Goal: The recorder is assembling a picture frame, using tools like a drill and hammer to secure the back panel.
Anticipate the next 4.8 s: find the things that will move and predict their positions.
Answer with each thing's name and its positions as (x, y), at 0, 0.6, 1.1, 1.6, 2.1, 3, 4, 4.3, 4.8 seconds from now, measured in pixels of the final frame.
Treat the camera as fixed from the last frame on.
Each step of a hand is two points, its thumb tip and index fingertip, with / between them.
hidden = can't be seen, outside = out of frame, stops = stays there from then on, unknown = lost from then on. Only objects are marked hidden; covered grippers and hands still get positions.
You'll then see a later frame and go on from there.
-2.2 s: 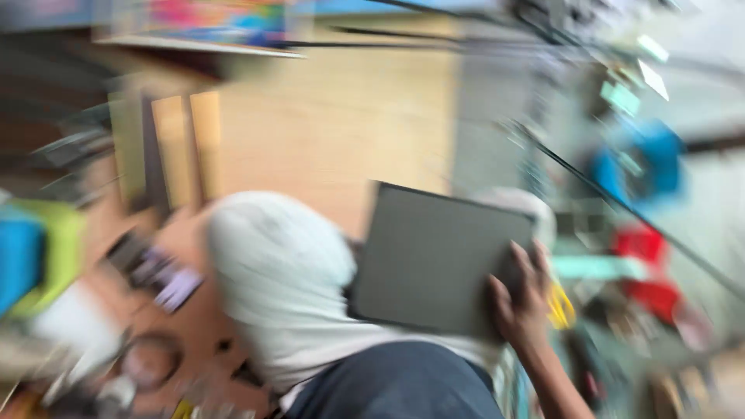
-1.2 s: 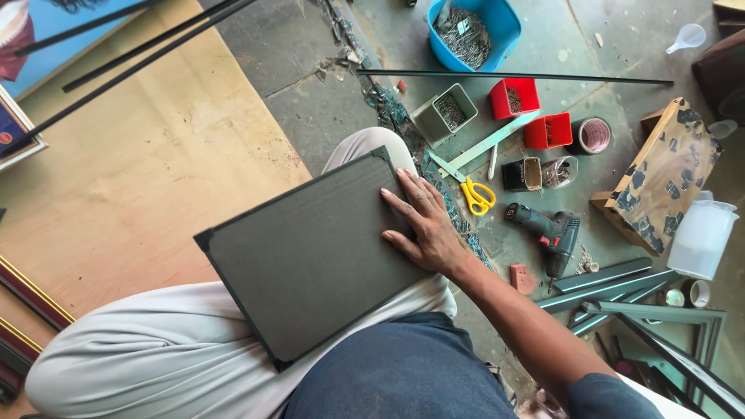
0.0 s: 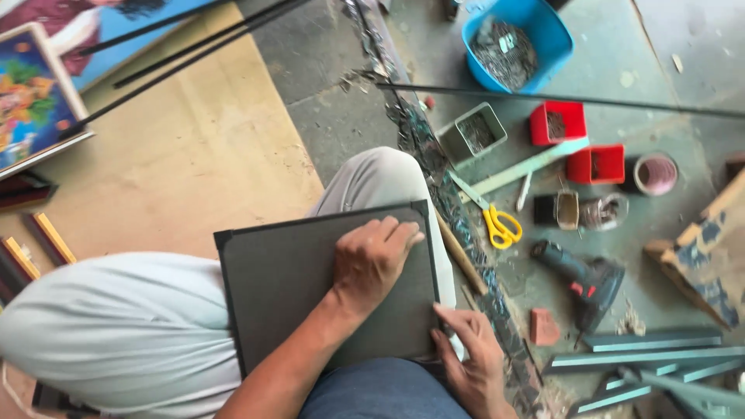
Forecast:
black picture frame with grey back panel: (332, 291) (320, 307) (317, 295) (321, 303) stops
small metal screw: hidden hidden hidden hidden (555, 154) (411, 230) stops
left hand: (419, 237)/(409, 231) (405, 243)/(404, 221) (401, 240)/(402, 228) (405, 246)/(402, 215) (406, 245)/(399, 218) (410, 245)/(395, 221) (403, 275)/(404, 244) (400, 273)/(403, 243) (393, 266)/(400, 244)
right hand: (436, 335)/(440, 307) (431, 359)/(426, 342) (554, 166)/(557, 164) (555, 161)/(558, 151) (563, 151)/(562, 146) (426, 232)/(424, 230) (420, 233)/(418, 227) (453, 218)/(445, 209) (468, 241)/(468, 218)

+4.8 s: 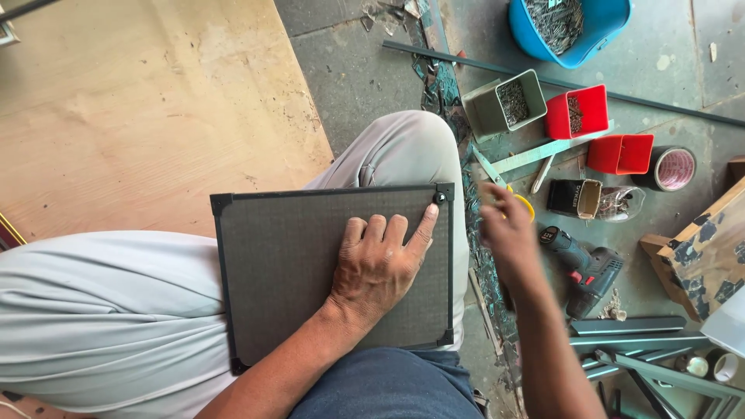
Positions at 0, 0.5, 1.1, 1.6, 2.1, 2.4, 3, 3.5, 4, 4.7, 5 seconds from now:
cordless drill with red switch: (587, 268) (587, 268) (587, 268) (587, 268) (605, 270) (598, 312) (623, 257) (466, 245) (476, 225) (468, 226) (459, 224)
wooden-handled hammer: (495, 227) (552, 255) (627, 277) (487, 324) stops
small round black rubber foot: (439, 198) (439, 193) (438, 197) (436, 203) (442, 203) (439, 201) (430, 200) (426, 202) stops
small metal screw: (441, 197) (441, 197) (441, 197) (441, 197) (441, 197) (441, 197) (441, 197) (430, 202) (430, 201) (423, 200) (422, 203)
left hand: (419, 234)/(431, 211) (409, 231)/(431, 209) (414, 238)/(433, 211) (418, 242)/(431, 214) (424, 241)/(430, 212) (422, 241)/(425, 208) (423, 253)/(425, 212) (420, 253)/(422, 212) (420, 250)/(420, 210) (416, 246)/(418, 209) (412, 244)/(418, 210)
right hand: (487, 211)/(489, 186) (561, 279)/(555, 248) (551, 290)/(560, 277) (548, 275)/(561, 279) (583, 243)/(583, 275) (631, 283)/(635, 287) (675, 274)/(666, 258) (557, 276)/(559, 256) (565, 277)/(561, 252) (561, 280)/(566, 234) (566, 281)/(556, 218)

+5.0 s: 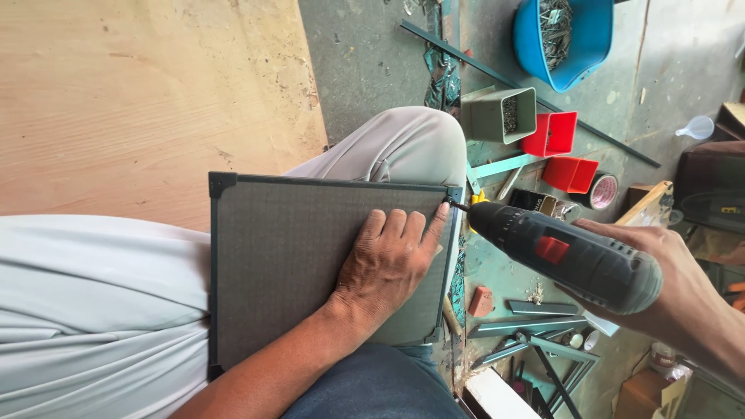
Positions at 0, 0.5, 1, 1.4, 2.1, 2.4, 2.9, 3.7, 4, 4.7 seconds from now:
black picture frame with grey back panel: (332, 268) (328, 266) (330, 268) (355, 288) (327, 244) (334, 236) (325, 235) (320, 230) (327, 239) (316, 233)
cordless drill with red switch: (565, 253) (566, 239) (559, 237) (475, 295) (463, 292) stops
small round black rubber foot: (448, 199) (448, 197) (449, 202) (469, 214) (324, 81) (345, 83) (335, 82) (332, 84) (334, 86) (316, 80)
small metal screw: (449, 201) (449, 199) (459, 206) (468, 212) (323, 81) (341, 81) (331, 81) (330, 83) (332, 85) (315, 79)
left hand: (429, 242)/(440, 207) (431, 242)/(437, 204) (433, 243)/(440, 202) (394, 218)/(351, 175) (264, 214)/(215, 218) (362, 232)/(371, 211) (393, 238)/(384, 217) (347, 226)/(347, 183) (371, 245)/(379, 215) (456, 209)/(471, 190)
right hand: (571, 289)/(565, 229) (573, 280)/(567, 218) (553, 276)/(560, 247) (465, 300)/(487, 283) (476, 220)/(489, 198) (455, 223)/(476, 200) (449, 219)/(463, 197) (452, 215)/(464, 199) (452, 216)/(471, 196) (451, 211)/(473, 187)

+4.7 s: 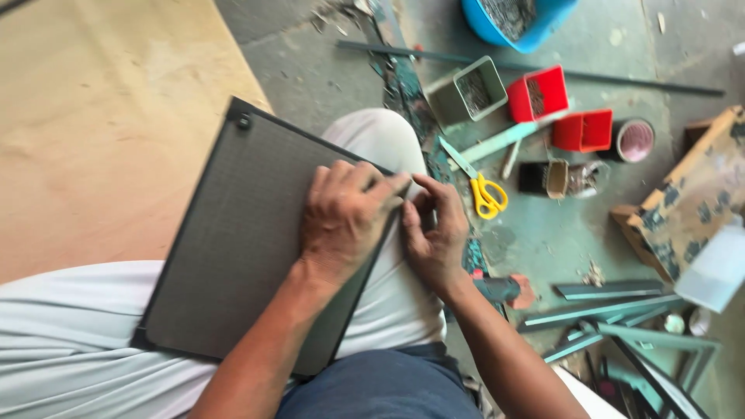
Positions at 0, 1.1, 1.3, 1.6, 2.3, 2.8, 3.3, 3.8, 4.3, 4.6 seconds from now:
small metal screw: hidden hidden (557, 95) (521, 117) (402, 188) (396, 184) (392, 185) stops
left hand: (397, 200)/(405, 180) (390, 203)/(388, 181) (388, 199)/(382, 185) (390, 196)/(383, 182) (390, 199)/(377, 187) (389, 198)/(374, 187) (388, 197)/(374, 187) (386, 196)/(374, 181) (387, 199)/(375, 186) (388, 200)/(378, 189)
right hand: (410, 204)/(422, 178) (538, 101)/(541, 96) (567, 99)/(560, 94) (479, 165)/(480, 156) (414, 186)/(411, 184) (406, 187)/(401, 181) (401, 186)/(396, 181) (414, 185)/(405, 174) (443, 203)/(440, 203) (437, 240)/(443, 227)

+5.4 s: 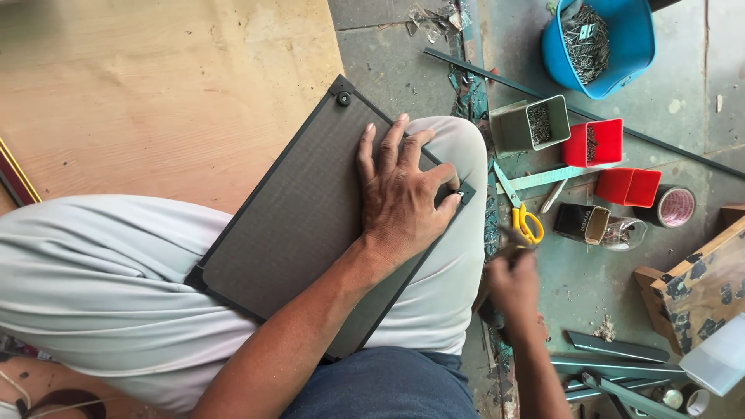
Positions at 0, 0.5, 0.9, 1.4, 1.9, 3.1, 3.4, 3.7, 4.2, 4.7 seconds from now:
black picture frame with grey back panel: (331, 222) (332, 207) (331, 215) (331, 211) (332, 218) (333, 216) (333, 217) (335, 220) (332, 219) (340, 242)
wooden-handled hammer: (510, 262) (540, 214) (528, 229) (533, 227) (510, 185) (489, 162) (491, 163) (504, 160) (548, 222) (578, 250)
left hand: (454, 200)/(447, 189) (454, 199)/(447, 188) (454, 201)/(446, 193) (454, 202)/(446, 195) (455, 201)/(449, 192) (451, 196)/(445, 187) (448, 198)/(440, 141) (451, 200)/(430, 123) (446, 207)/(437, 126) (444, 217)/(437, 134)
right hand: (494, 259)/(510, 241) (519, 245)/(519, 232) (522, 246)/(537, 224) (523, 245)/(538, 222) (478, 200)/(482, 199) (461, 186)/(469, 193) (462, 188)/(467, 194) (487, 194)/(484, 187) (550, 240)/(557, 210) (563, 245)/(546, 226)

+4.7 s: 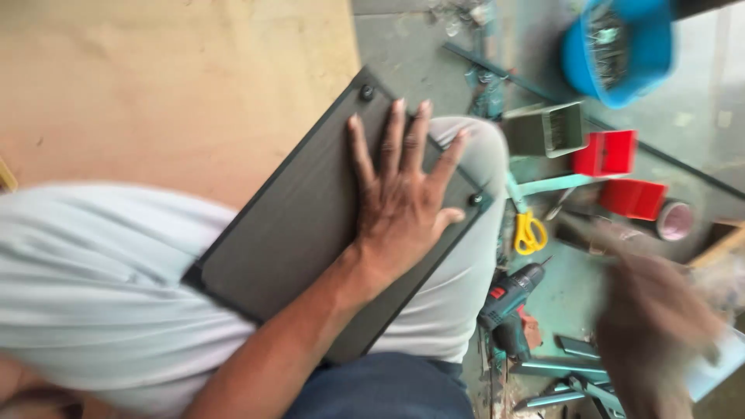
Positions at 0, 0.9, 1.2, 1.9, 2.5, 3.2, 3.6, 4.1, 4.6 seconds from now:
black picture frame with grey back panel: (342, 223) (344, 199) (339, 205) (333, 206) (332, 204) (336, 202) (337, 200) (334, 200) (348, 202)
cordless drill with red switch: (510, 300) (510, 300) (536, 285) (563, 290) (619, 230) (591, 214) (589, 207) (590, 202) (576, 302)
wooden-handled hammer: (617, 256) (506, 280) hidden hidden hidden hidden hidden hidden (521, 305)
small round black rubber foot: (475, 199) (475, 199) (475, 199) (478, 184) (478, 182) (478, 174) (484, 175) (491, 175) (498, 176)
small metal screw: (477, 199) (477, 199) (477, 199) (478, 191) (479, 183) (479, 177) (485, 176) (492, 176) (500, 176)
left hand: (458, 203)/(465, 110) (460, 199)/(490, 145) (473, 205)/(495, 155) (467, 191)/(486, 166) (470, 176)/(481, 180) (464, 165)/(474, 169) (461, 165)/(469, 170) (467, 164)/(472, 173) (489, 195)/(505, 152)
right hand: (591, 246)/(574, 223) (496, 283)/(509, 265) (494, 309)/(511, 290) (533, 308)/(552, 287) (582, 278)/(586, 258) (599, 284)/(610, 238) (605, 280)/(613, 210) (591, 270)/(598, 203) (522, 295)/(541, 280)

